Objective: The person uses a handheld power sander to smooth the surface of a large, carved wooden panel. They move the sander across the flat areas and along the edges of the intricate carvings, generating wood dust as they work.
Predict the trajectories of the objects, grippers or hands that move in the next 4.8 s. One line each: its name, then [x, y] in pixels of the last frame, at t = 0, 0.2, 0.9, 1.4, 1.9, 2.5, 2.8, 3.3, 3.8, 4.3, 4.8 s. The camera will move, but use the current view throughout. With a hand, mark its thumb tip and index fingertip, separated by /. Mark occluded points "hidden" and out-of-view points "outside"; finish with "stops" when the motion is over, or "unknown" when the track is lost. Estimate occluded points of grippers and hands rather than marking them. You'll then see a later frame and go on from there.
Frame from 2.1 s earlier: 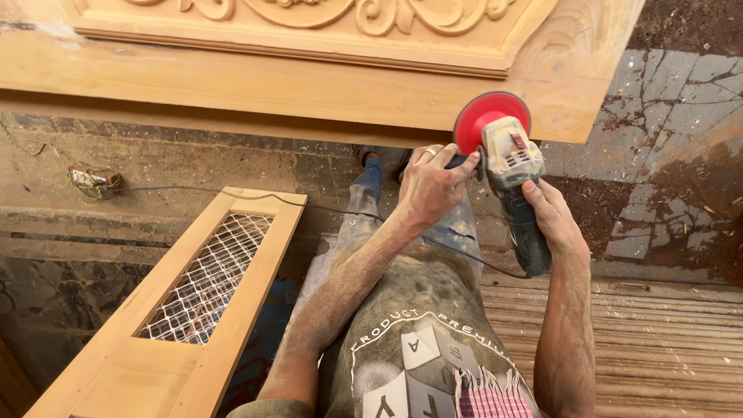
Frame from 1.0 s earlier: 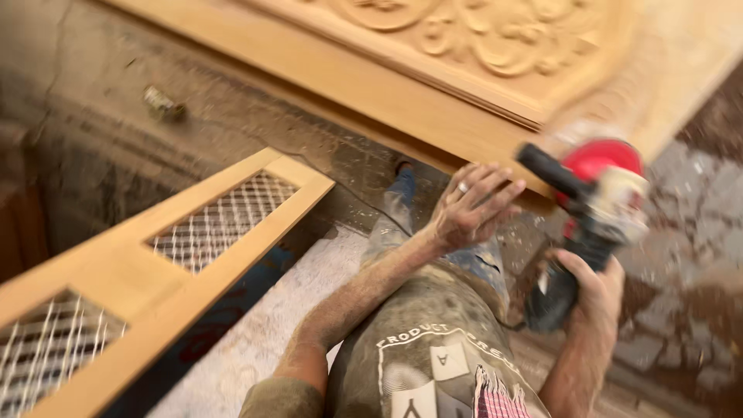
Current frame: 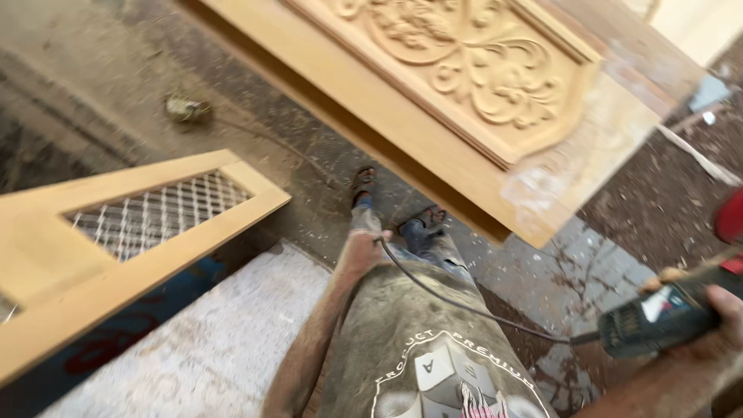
angle grinder sander with red disc: [691, 304] [710, 273] [563, 231] [567, 224] [603, 250] [678, 131] [675, 118] [683, 124] [701, 163] [689, 116] [678, 105]
black power cord: [385, 244] [405, 235] [718, 164] stops
left hand: [389, 239]/[377, 249] [378, 237]/[371, 217] [513, 205]/[524, 182] [524, 204]/[536, 182] [561, 215]/[578, 197] [621, 107]/[646, 81] [617, 101]/[637, 74] [623, 113]/[643, 86] [645, 141]/[662, 119] [629, 104]/[647, 78] [616, 100]/[634, 71]
right hand: [706, 293]/[699, 275] [662, 291]/[667, 275] [531, 262]/[541, 253] [539, 256]/[548, 248] [567, 274]/[573, 269] [662, 148]/[650, 151] [661, 138]/[648, 145] [668, 145]/[659, 151] [684, 181]/[670, 184] [675, 138]/[662, 144] [665, 130]/[655, 136]

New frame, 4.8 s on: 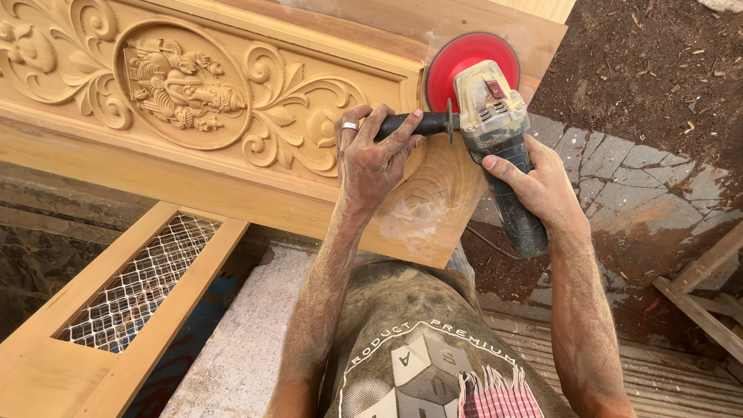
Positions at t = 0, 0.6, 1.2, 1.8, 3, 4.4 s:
angle grinder sander with red disc: [493, 125] [543, 159] [522, 182] [530, 135] [542, 122] [539, 158]
left hand: [421, 143]/[421, 113] [470, 160]/[478, 134] [458, 172]/[471, 149] [461, 136]/[469, 110] [469, 136]/[490, 108] [463, 164]/[490, 141]
right hand: [486, 160]/[494, 149] [529, 189]/[533, 178] [517, 203]/[510, 195] [531, 158]/[519, 156] [546, 142]/[536, 141] [542, 171]/[534, 167]

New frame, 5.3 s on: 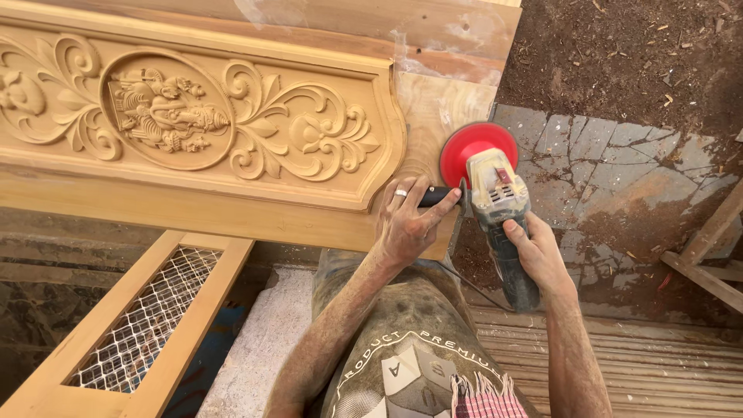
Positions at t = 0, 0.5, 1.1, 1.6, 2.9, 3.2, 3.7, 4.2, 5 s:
angle grinder sander with red disc: [498, 203] [462, 113] [488, 150] [471, 230] [460, 271] [442, 252] [450, 224] [483, 194] [527, 128]
left hand: [438, 209]/[458, 189] [403, 138]/[413, 111] [429, 166]/[443, 142] [416, 226]/[439, 212] [419, 292]/[419, 279] [415, 289]/[404, 276] [439, 264]/[418, 255] [483, 234]/[457, 230] [495, 166]/[474, 150]
right hand: [506, 218]/[498, 213] [473, 134]/[478, 136] [498, 167]/[495, 166] [478, 242]/[471, 230] [472, 282]/[469, 259] [460, 263]/[463, 244] [468, 234]/[468, 212] [503, 202]/[501, 172] [547, 128]/[536, 134]

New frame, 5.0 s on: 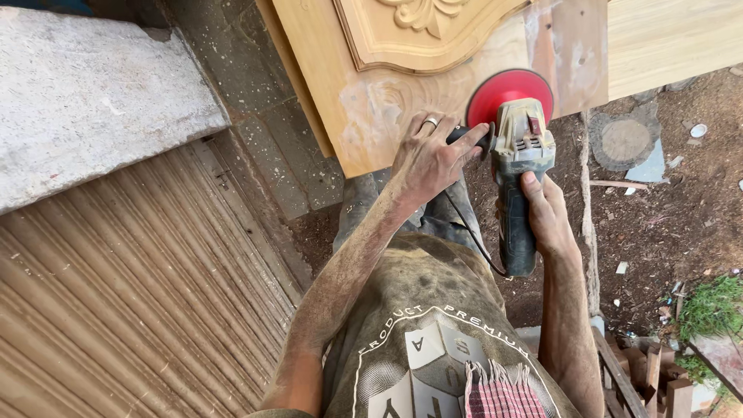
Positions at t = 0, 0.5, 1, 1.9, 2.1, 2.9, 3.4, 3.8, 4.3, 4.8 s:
angle grinder sander with red disc: [520, 157] [392, 165] [379, 166] [399, 179] [398, 216] [406, 188] [355, 159] [380, 203] [377, 199] [371, 183]
left hand: [475, 152]/[484, 122] [351, 171]/[350, 145] [340, 177]/[337, 151] [356, 191]/[358, 169] [359, 224]/[361, 201] [365, 198]/[368, 176] [318, 173]/[317, 148] [339, 214]/[340, 192] [339, 204]/[341, 184] [335, 193]/[334, 171]
right hand: [528, 173]/[507, 175] [399, 185]/[401, 179] [384, 184]/[391, 178] [408, 201]/[415, 200] [405, 231]/[415, 225] [416, 206]/[420, 202] [361, 177]/[369, 171] [386, 221]/[396, 216] [381, 215]/[388, 205] [376, 199]/[387, 196]

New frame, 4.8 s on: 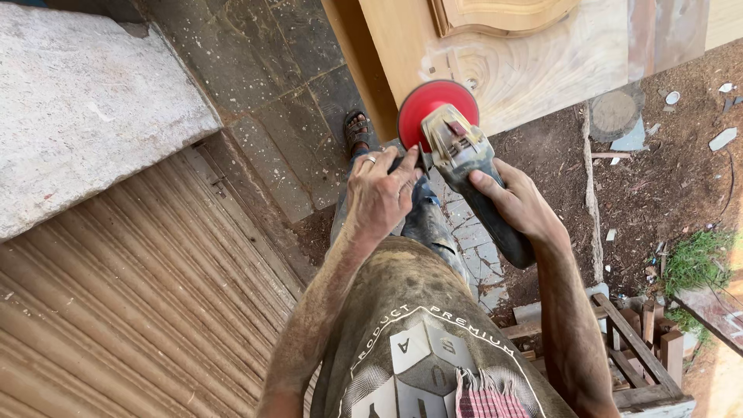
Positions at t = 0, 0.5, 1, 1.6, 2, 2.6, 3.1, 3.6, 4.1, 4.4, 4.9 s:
angle grinder sander with red disc: [462, 159] [462, 178] [610, 128] outside outside outside outside [716, 206] [669, 139] [679, 87] [678, 103]
black power cord: [466, 191] [466, 191] [466, 191] [466, 191] [466, 191] [466, 191] [466, 191] [473, 254] [451, 199] stops
left hand: [419, 175]/[416, 150] [425, 194]/[423, 175] [564, 154]/[571, 125] [700, 17]/outside [695, 4]/outside [687, 63]/[717, 17] [726, 132]/outside [487, 287]/[487, 245] [621, 79]/outside [646, 24]/outside [643, 45]/[688, 19]
right hand: [477, 175]/[473, 173] [479, 198]/[477, 184] [620, 152]/[603, 135] outside/[732, 38] outside/[738, 14] outside/[706, 71] [722, 189]/[703, 176] [668, 226]/[659, 200] [629, 153]/[634, 149] [638, 103]/[632, 102] [653, 110]/[635, 112]

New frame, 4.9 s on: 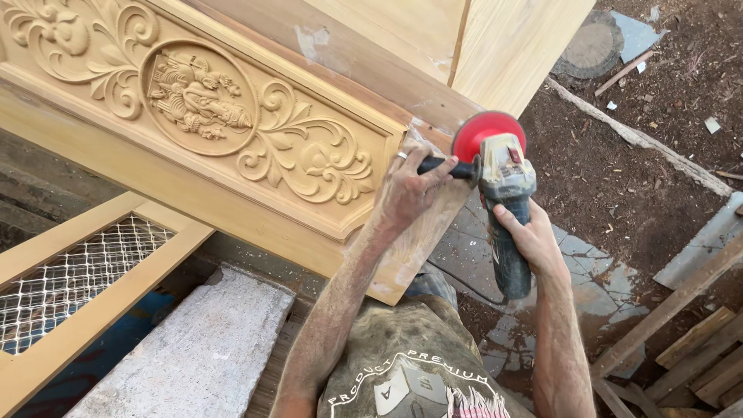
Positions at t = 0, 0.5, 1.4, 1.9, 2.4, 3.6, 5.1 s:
angle grinder sander with red disc: [505, 192] [518, 194] [539, 277] [359, 346] [240, 227] outside outside
black power cord: [459, 281] [459, 281] [466, 319] [289, 268] [146, 210] hidden hidden
left hand: [448, 182]/[456, 159] [463, 181]/[470, 161] [425, 377]/[432, 325] [202, 335]/[194, 335] outside outside outside
right hand: [494, 205]/[494, 197] [507, 207]/[507, 197] [514, 304]/[514, 282] [370, 350]/[368, 321] [228, 218]/[242, 193] outside outside

